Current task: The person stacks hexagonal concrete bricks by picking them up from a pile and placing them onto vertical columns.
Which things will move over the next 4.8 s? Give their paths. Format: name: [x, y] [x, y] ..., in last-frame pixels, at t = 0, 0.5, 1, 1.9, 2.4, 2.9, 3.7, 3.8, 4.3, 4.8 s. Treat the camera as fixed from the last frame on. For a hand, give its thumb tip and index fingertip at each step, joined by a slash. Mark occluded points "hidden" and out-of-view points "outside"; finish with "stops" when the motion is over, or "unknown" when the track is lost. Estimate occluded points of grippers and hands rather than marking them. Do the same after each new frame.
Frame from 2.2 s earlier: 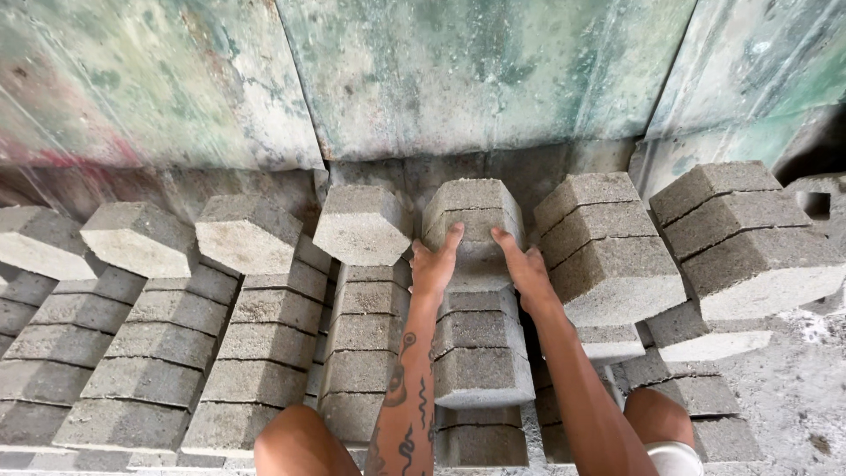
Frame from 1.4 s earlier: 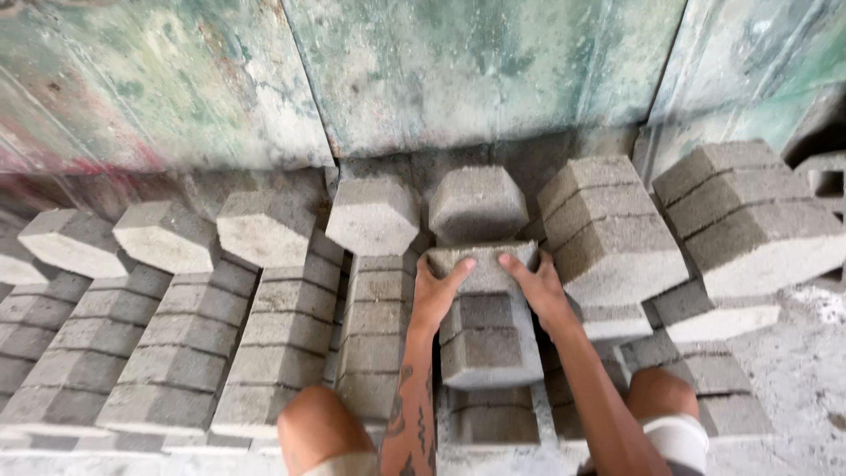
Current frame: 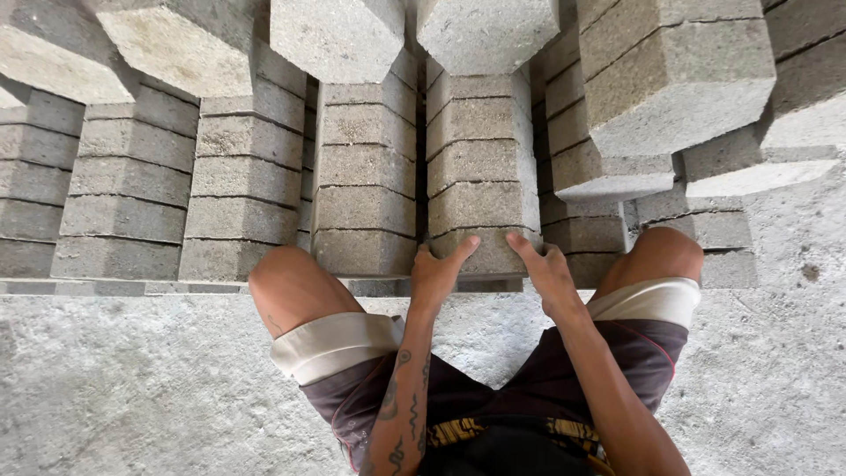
gray hexagonal concrete brick: [484, 251] [488, 249] [478, 247] [467, 249] [477, 243] [506, 250] stops
gray hexagonal concrete brick: [681, 86] [681, 86] [681, 86] [681, 86] [681, 86] [681, 86] [681, 91] [686, 86] [696, 65] [695, 67]
left hand: [479, 237]/[428, 248] [483, 234]/[433, 245] [477, 227]/[427, 240] [503, 224]/[458, 199] [503, 251]/[493, 227] [532, 216]/[516, 207] [749, 23]/[609, 68] [736, 26]/[607, 66] [739, 13]/[608, 56] [752, 12]/[611, 58]
right hand: [506, 232]/[539, 248] [512, 227]/[544, 248] [509, 227]/[543, 249] [510, 227]/[546, 231] [508, 226]/[525, 238] [609, 224]/[606, 214] [764, 61]/[742, 89] [767, 61]/[749, 86] [804, 19]/[766, 67] [782, 21]/[761, 68]

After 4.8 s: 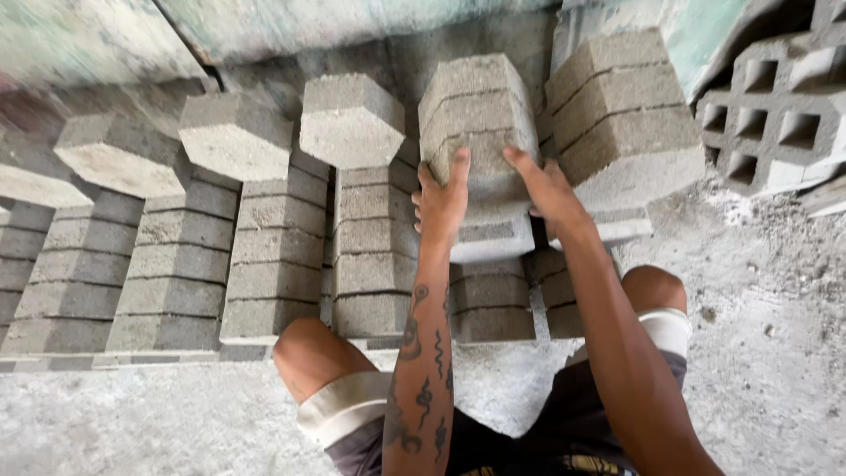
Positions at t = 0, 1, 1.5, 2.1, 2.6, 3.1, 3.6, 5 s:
gray hexagonal concrete brick: [482, 172] [489, 214] [495, 248] [479, 284] [479, 275] stops
gray hexagonal concrete brick: [477, 114] [477, 114] [477, 114] [477, 114] [477, 114] [477, 114] [477, 114] [471, 164]
left hand: [463, 147]/[421, 169] [479, 211]/[419, 208] [485, 271]/[425, 232] [469, 276]/[427, 280] [468, 267]/[428, 280] [476, 263]/[437, 276] [477, 269]/[439, 279] [458, 164]/[408, 171]
right hand: [503, 146]/[544, 167] [517, 209]/[557, 194] [518, 267]/[560, 218] [494, 281]/[528, 282] [498, 265]/[532, 270] [512, 260]/[540, 265] [508, 264]/[542, 271] [492, 159]/[540, 162]

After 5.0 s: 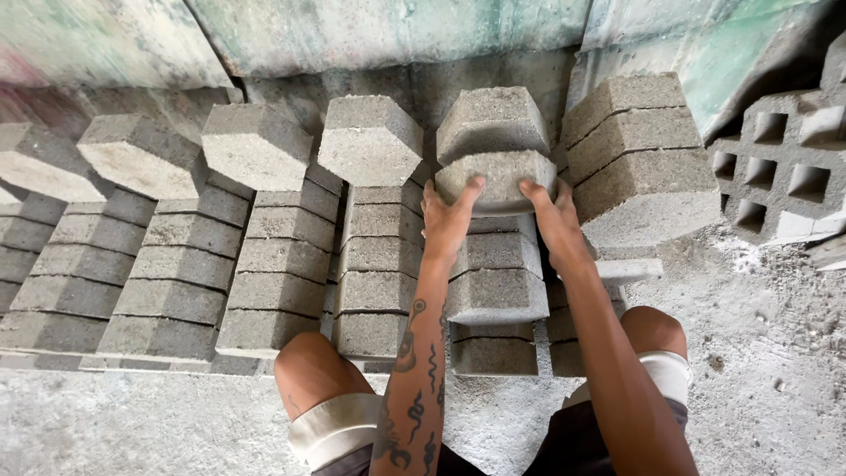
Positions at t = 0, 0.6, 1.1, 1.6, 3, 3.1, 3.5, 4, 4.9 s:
gray hexagonal concrete brick: [496, 182] [510, 270] [504, 350] [503, 329] stops
gray hexagonal concrete brick: [492, 123] [492, 123] [492, 123] [492, 123] [492, 123] [492, 123] [509, 123] [509, 116] [564, 282]
left hand: [484, 179]/[431, 186] [498, 285]/[437, 258] [494, 351]/[446, 353] [494, 325]/[458, 335] [486, 209]/[450, 205] [487, 166]/[447, 171] [489, 94]/[439, 135] [491, 106]/[439, 139] [541, 279]/[457, 262]
right hand: [519, 177]/[562, 186] [536, 273]/[576, 251] [530, 349]/[560, 353] [525, 323]/[551, 332] [541, 211]/[554, 198] [538, 175]/[554, 173] [520, 94]/[555, 129] [523, 107]/[561, 131] [574, 273]/[599, 259]

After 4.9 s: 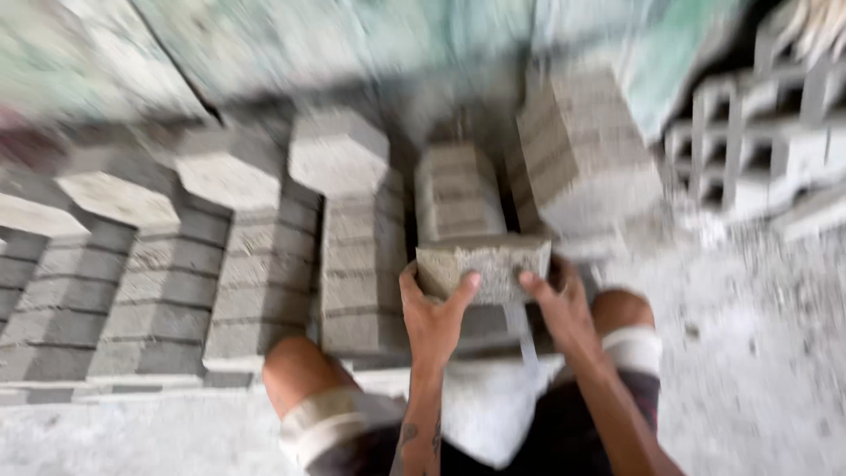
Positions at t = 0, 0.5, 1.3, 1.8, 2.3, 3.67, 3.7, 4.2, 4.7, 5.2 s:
gray hexagonal concrete brick: [482, 268] [592, 289] [578, 267] [584, 275] [587, 276] [587, 267] stops
left hand: [484, 271]/[417, 265] [609, 295]/[522, 277] [578, 258]/[527, 279] [597, 261]/[546, 285] [585, 262]/[542, 285] [581, 257]/[539, 283] [582, 257]/[540, 283] [574, 272]/[527, 298] [311, 138]/[296, 183] [313, 129]/[300, 170]
right hand: [516, 263]/[547, 249] [648, 287]/[653, 290] [611, 250]/[626, 270] [618, 256]/[632, 273] [626, 255]/[637, 272] [612, 256]/[649, 274] [613, 258]/[651, 276] [599, 278]/[647, 303] [392, 159]/[438, 189] [347, 139]/[385, 166]

